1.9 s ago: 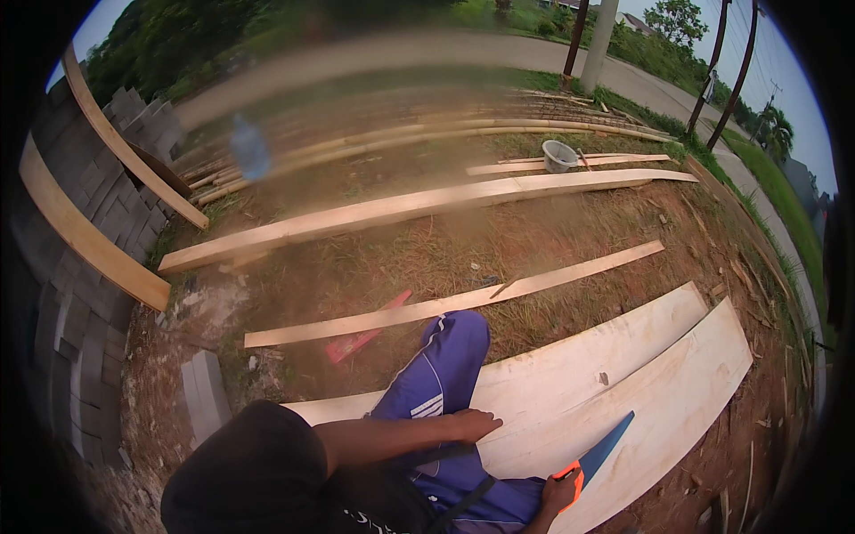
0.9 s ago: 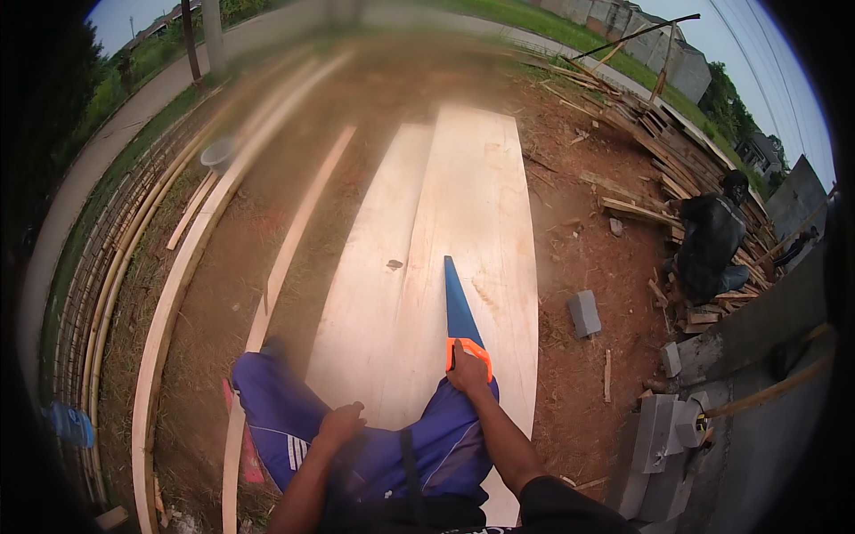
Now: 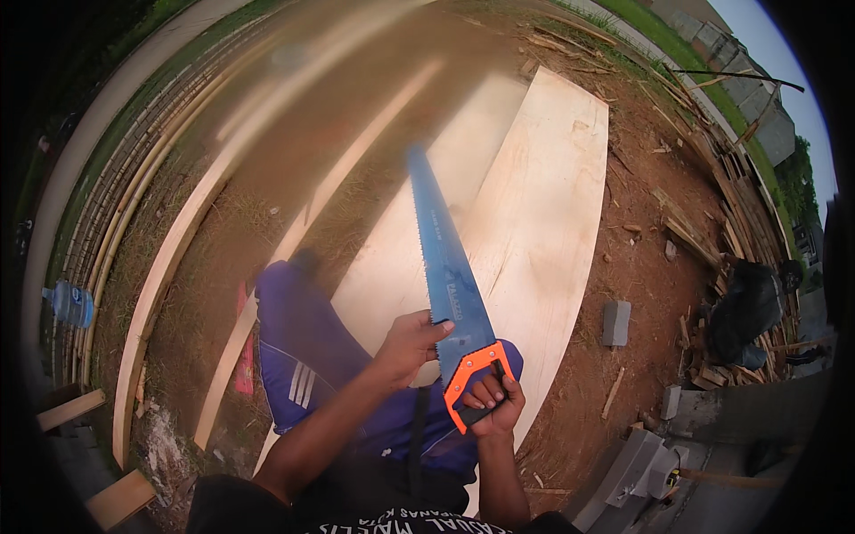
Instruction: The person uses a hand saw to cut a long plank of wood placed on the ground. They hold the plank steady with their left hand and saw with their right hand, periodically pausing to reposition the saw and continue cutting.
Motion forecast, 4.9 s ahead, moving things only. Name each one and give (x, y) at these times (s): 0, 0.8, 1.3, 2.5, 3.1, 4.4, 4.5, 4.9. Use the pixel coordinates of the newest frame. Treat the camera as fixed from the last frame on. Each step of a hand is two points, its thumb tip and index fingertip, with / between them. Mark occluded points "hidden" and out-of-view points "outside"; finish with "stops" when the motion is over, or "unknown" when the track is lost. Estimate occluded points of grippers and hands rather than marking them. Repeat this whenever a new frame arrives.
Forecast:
hand saw with orange handle: (454, 294) (471, 319) (461, 327) (442, 334) (436, 335) (430, 318) (432, 319) (447, 284)
wide pale plywood plank: (481, 254) (481, 254) (481, 254) (481, 254) (481, 254) (460, 261) stops
left hand: (449, 324)/(454, 319) (443, 320)/(450, 310) (393, 285)/(395, 286) (377, 297)/(378, 304) (371, 293)/(374, 300) (372, 292)/(352, 288) (372, 294)/(352, 289) (378, 298)/(347, 287)
right hand: (508, 377)/(498, 362) (499, 393)/(483, 382) (499, 386)/(497, 388) (440, 368)/(438, 369) (432, 367)/(432, 366) (428, 357)/(426, 363) (431, 358)/(428, 363) (448, 306)/(446, 307)

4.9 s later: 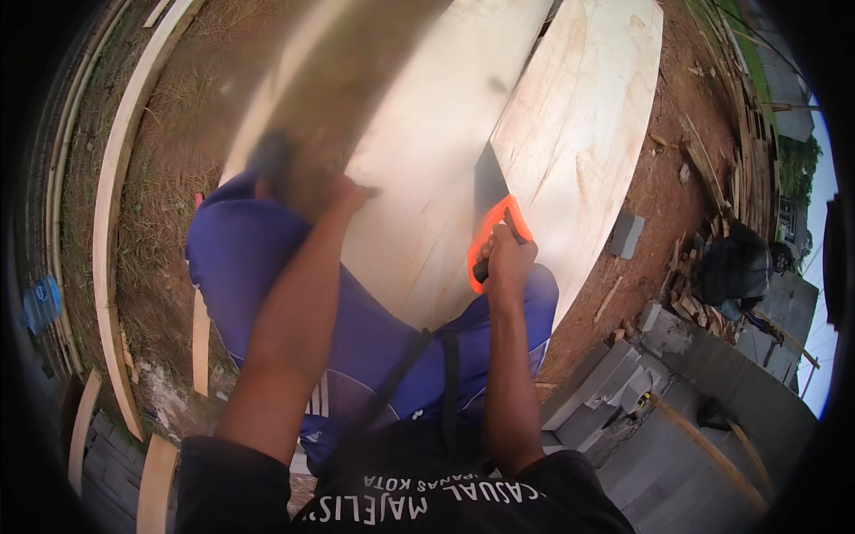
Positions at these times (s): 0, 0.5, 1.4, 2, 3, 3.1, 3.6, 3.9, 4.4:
hand saw with orange handle: (494, 203) (486, 191) (482, 216) (493, 164) (486, 192) (489, 264) (485, 261) (491, 173) (487, 176)
wide pale plywood plank: (486, 140) (489, 139) (488, 157) (485, 147) (482, 150) (480, 151) (476, 144) (490, 143) (485, 144)
right hand: (494, 232)/(492, 235) (487, 231)/(483, 239) (472, 245)/(468, 243) (489, 187)/(486, 194) (494, 233)/(494, 240) (492, 299)/(495, 282) (490, 297)/(492, 276) (487, 200)/(488, 208) (486, 206)/(486, 212)

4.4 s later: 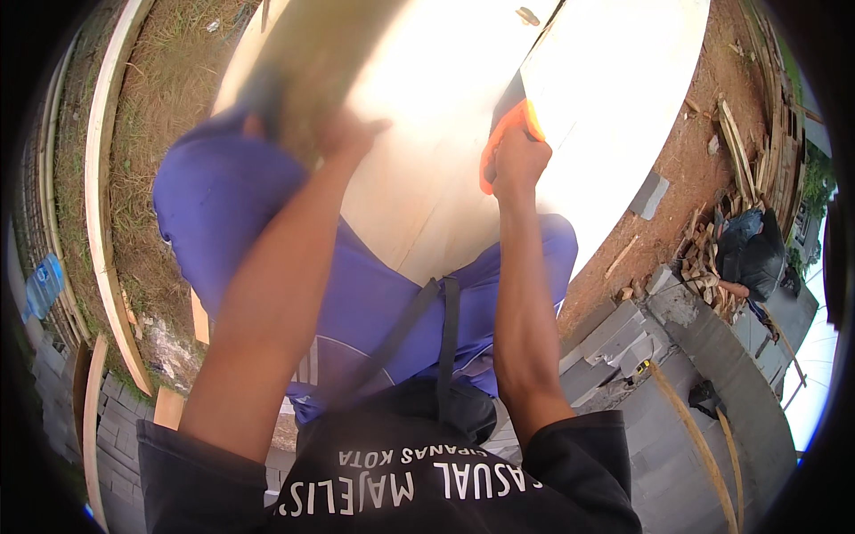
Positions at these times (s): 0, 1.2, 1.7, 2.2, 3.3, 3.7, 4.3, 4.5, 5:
hand saw with orange handle: (510, 113) (494, 224) (500, 221) (490, 210) (488, 115) (509, 122) (502, 121) (516, 129) (506, 138)
wide pale plywood plank: (510, 76) (500, 73) (501, 73) (499, 74) (512, 63) (514, 67) (499, 90) (479, 140) (455, 169)
left hand: (385, 126)/(336, 115) (377, 126)/(333, 119) (377, 126)/(330, 120) (377, 127)/(328, 122) (338, 142)/(315, 132) (358, 166)/(324, 170) (330, 237)/(312, 229) (320, 263)/(305, 255) (304, 254)/(293, 242)
right hand: (506, 148)/(507, 155) (495, 274)/(492, 281) (501, 267)/(495, 273) (486, 255)/(483, 261) (488, 128)/(487, 117) (513, 151)/(512, 135) (508, 148)/(507, 140) (520, 149)/(515, 149) (513, 149)/(509, 152)

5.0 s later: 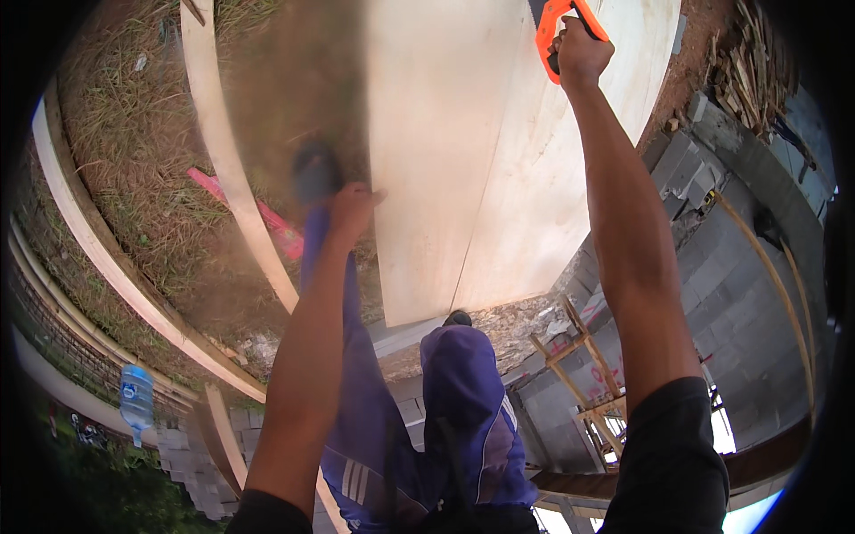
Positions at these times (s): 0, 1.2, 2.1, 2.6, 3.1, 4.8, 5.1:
hand saw with orange handle: (554, 13) (565, 9) (599, 111) (592, 120) (586, 124) (584, 50) (581, 150)
wide pale plywood plank: (501, 53) (503, 1) (497, 4) (498, 10) (494, 12) (498, 34) (492, 31)
left hand: (385, 195)/(364, 189) (394, 181)/(366, 178) (388, 91)/(348, 100) (384, 95)/(346, 97) (383, 98)/(345, 101) (393, 101)/(353, 97) (390, 97)/(347, 97)
right hand: (567, 22)/(563, 26) (568, 34)/(565, 40) (611, 163)/(598, 141) (596, 178)/(592, 177) (591, 161)/(580, 140) (582, 87)/(585, 100) (584, 187)/(582, 180)

